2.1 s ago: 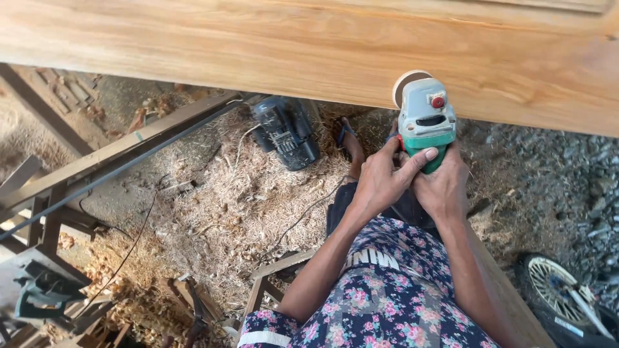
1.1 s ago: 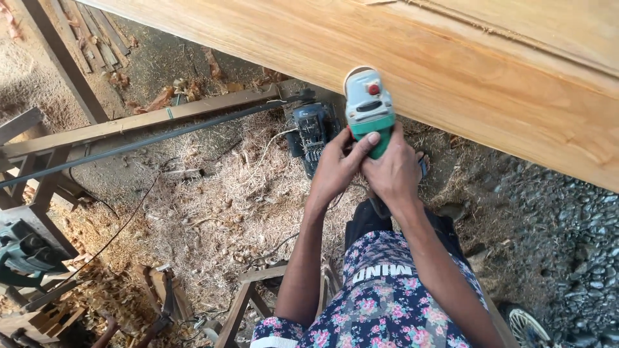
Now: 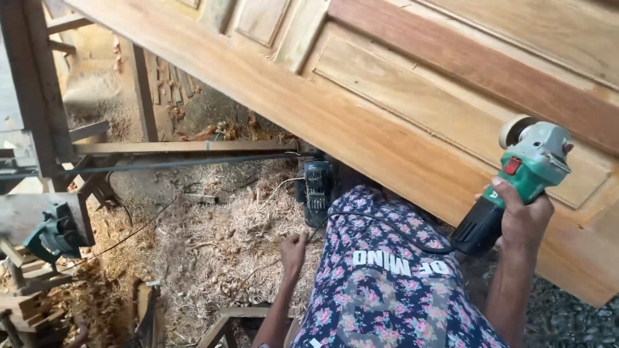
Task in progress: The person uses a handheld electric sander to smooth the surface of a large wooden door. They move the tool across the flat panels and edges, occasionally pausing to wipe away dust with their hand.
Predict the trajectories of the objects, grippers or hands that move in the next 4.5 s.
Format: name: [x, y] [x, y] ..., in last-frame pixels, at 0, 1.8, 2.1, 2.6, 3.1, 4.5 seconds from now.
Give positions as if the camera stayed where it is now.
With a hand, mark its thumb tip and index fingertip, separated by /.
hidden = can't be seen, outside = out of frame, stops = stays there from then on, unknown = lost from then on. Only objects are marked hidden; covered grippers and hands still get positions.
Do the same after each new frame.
green and grey electric sander: [522, 176] hidden [493, 87] [430, 112] [363, 87] [371, 101]
left hand: [302, 231]/[304, 246] [207, 187]/[204, 171] [260, 204]/[260, 201] [268, 138]/[263, 129] [354, 87]/[351, 94] [366, 104]/[361, 116]

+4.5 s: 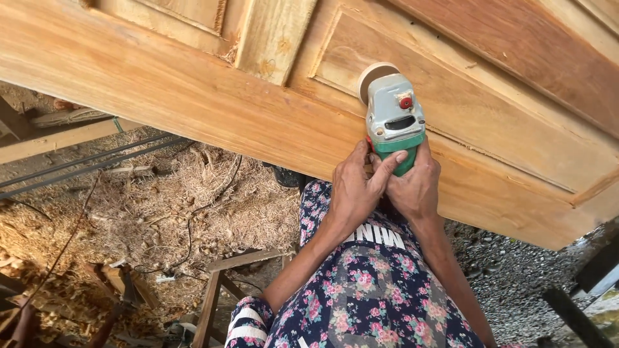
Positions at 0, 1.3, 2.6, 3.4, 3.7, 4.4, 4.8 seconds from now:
green and grey electric sander: [396, 129] [347, 107] [356, 82] [458, 136] [487, 149] [540, 172] [564, 182]
left hand: [402, 156]/[381, 150] [354, 138]/[339, 128] [365, 118]/[348, 108] [469, 165]/[440, 155] [498, 179]/[466, 169] [559, 201]/[519, 189] [585, 211]/[543, 200]
right hand: [373, 156]/[402, 138] [330, 141]/[360, 117] [338, 127]/[368, 98] [432, 164]/[457, 145] [458, 173]/[480, 160] [511, 191]/[527, 182] [533, 200]/[547, 193]

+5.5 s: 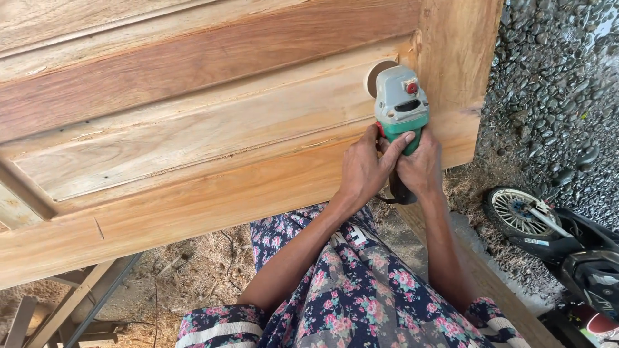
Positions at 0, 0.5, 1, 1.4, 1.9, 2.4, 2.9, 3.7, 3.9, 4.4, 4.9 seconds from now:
green and grey electric sander: [401, 113] [387, 139] [315, 153] [256, 167] [187, 182] [100, 199] [218, 174] [338, 136] [365, 130] [390, 133] [288, 161]
left hand: [409, 137]/[387, 140] [393, 163]/[371, 165] [316, 181]/[307, 178] [250, 196]/[251, 191] [187, 210]/[194, 201] [115, 221]/[126, 205] [227, 200]/[228, 184] [350, 162]/[339, 158] [377, 154]/[362, 153] [398, 160]/[374, 162] [291, 191]/[286, 185]
right hand: [383, 137]/[402, 129] [366, 158]/[387, 151] [300, 176]/[324, 164] [250, 188]/[275, 173] [188, 210]/[210, 192] [131, 229]/[133, 191] [232, 206]/[240, 178] [342, 171]/[350, 144] [364, 163]/[373, 138] [372, 159]/[388, 148] [287, 190]/[300, 172]

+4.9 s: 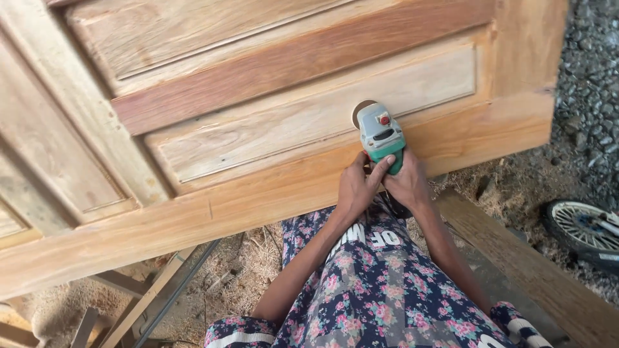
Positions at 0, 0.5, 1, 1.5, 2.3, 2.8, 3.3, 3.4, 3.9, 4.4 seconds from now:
green and grey electric sander: [381, 138] [271, 159] [180, 135] [150, 138] [162, 132] [202, 114] [196, 111] [181, 117] [128, 129] [149, 122]
left hand: [391, 158]/[377, 161] [281, 175]/[284, 178] [180, 155]/[195, 152] [145, 159]/[169, 154] [160, 152]/[183, 151] [193, 136]/[213, 139] [184, 135]/[205, 138] [169, 141]/[193, 141] [114, 152]/[144, 148] [138, 143]/[163, 139]
right hand: [378, 166]/[388, 150] [284, 185]/[289, 165] [188, 164]/[198, 140] [163, 166]/[171, 141] [173, 161]/[184, 135] [211, 144]/[226, 122] [203, 138]/[221, 121] [188, 144]/[206, 125] [142, 156]/[157, 131] [163, 152]/[180, 127]

